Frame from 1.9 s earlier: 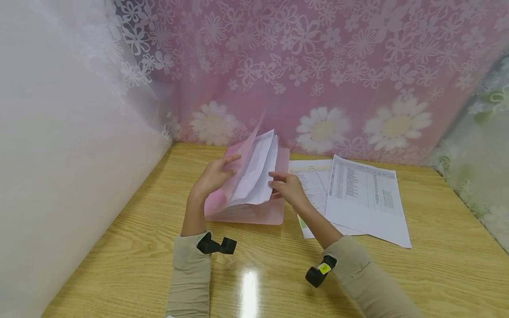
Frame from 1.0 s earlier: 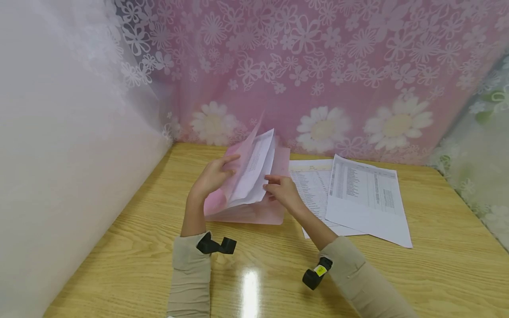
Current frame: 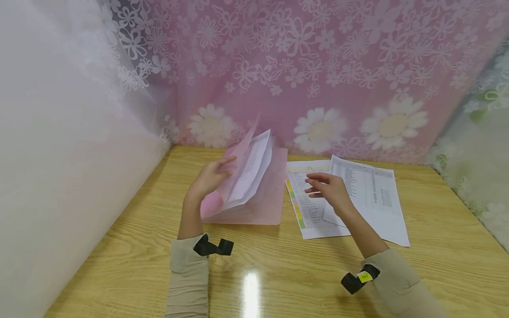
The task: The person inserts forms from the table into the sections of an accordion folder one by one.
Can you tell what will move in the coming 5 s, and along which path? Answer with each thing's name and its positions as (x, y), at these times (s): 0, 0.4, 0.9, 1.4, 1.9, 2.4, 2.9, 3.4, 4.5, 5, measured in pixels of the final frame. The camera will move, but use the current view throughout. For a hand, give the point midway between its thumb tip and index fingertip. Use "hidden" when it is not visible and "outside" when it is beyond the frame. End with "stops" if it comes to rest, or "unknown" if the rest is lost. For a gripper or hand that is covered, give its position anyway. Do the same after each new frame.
right hand: (313, 177) (344, 181) (378, 194) (398, 210) (403, 216) (402, 216) (403, 218) (406, 220) (396, 216) (398, 217)

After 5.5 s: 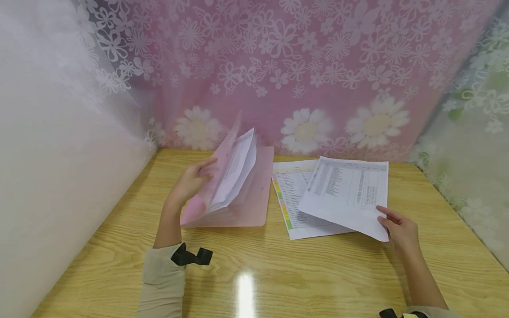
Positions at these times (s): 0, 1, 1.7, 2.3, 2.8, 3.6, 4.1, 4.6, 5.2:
white form with gray table: (347, 194) (330, 181) (317, 173) (304, 169) (287, 171) (275, 174) (268, 175) (262, 176) (255, 178)
right hand: (378, 211) (366, 197) (355, 190) (341, 184) (324, 185) (313, 182) (303, 177) (291, 178) (273, 178)

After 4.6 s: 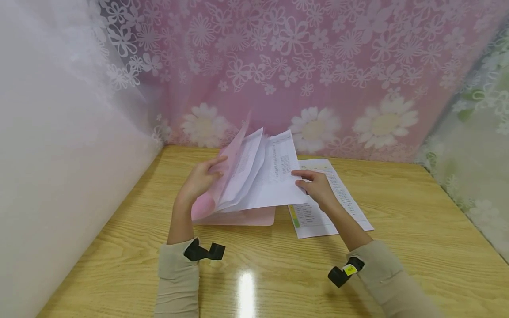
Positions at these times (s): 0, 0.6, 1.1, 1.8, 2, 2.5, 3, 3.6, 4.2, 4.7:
white form with gray table: (270, 174) (264, 177) (259, 181) (252, 188) (252, 188) (253, 188) hidden hidden hidden hidden
white form with colored stripes: (321, 208) (321, 208) (321, 208) (321, 208) (321, 208) (321, 208) (321, 208) (321, 208) (321, 208) (323, 196)
right hand: (299, 177) (281, 177) (270, 180) (261, 185) (261, 185) (272, 182) (302, 180) (335, 187) (356, 202) (358, 208)

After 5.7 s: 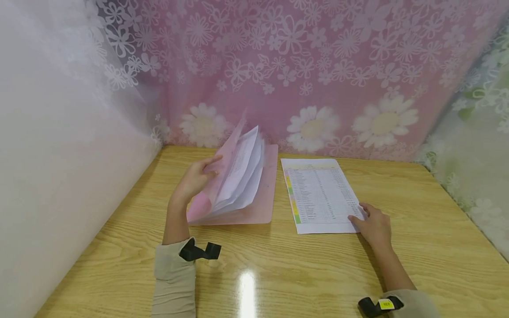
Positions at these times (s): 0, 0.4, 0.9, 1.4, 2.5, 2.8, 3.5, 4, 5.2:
white form with colored stripes: (321, 194) (322, 193) (326, 193) (325, 192) (319, 188) (316, 183) (321, 169) (313, 168) (304, 171)
right hand: (360, 210) (361, 211) (362, 212) (363, 210) (353, 199) (351, 193) (358, 181) (350, 181) (339, 183)

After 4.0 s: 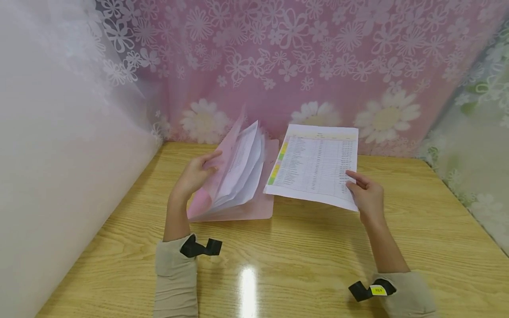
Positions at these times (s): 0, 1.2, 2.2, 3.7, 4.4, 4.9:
white form with colored stripes: (316, 164) (306, 167) (304, 169) (301, 167) (291, 171) (283, 171)
right hand: (352, 177) (341, 179) (341, 179) (338, 176) (327, 175) (319, 173)

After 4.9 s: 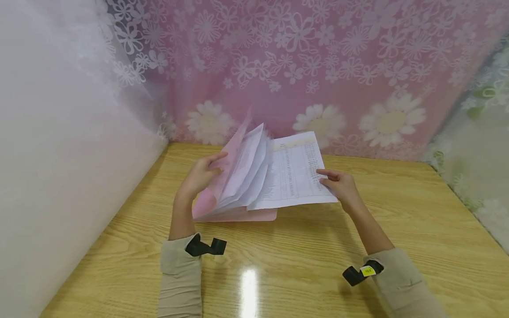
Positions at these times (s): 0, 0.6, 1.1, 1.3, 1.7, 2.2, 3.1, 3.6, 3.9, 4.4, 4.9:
pink accordion folder: (236, 179) (236, 179) (237, 180) (237, 180) (238, 180) (236, 180) (237, 182) (238, 182) (238, 182) (241, 183) (245, 186)
white form with colored stripes: (287, 172) (278, 175) (276, 176) (274, 177) (270, 180) (269, 180) (261, 194) (259, 197) hidden hidden hidden
left hand: (231, 160) (231, 161) (231, 161) (232, 161) (232, 161) (230, 161) (232, 163) (233, 163) (233, 162) (238, 163) (251, 174)
right hand: (323, 175) (309, 177) (296, 179) (292, 179) (281, 179) (283, 179) (272, 185) (274, 185) (286, 185) (284, 206) (286, 213)

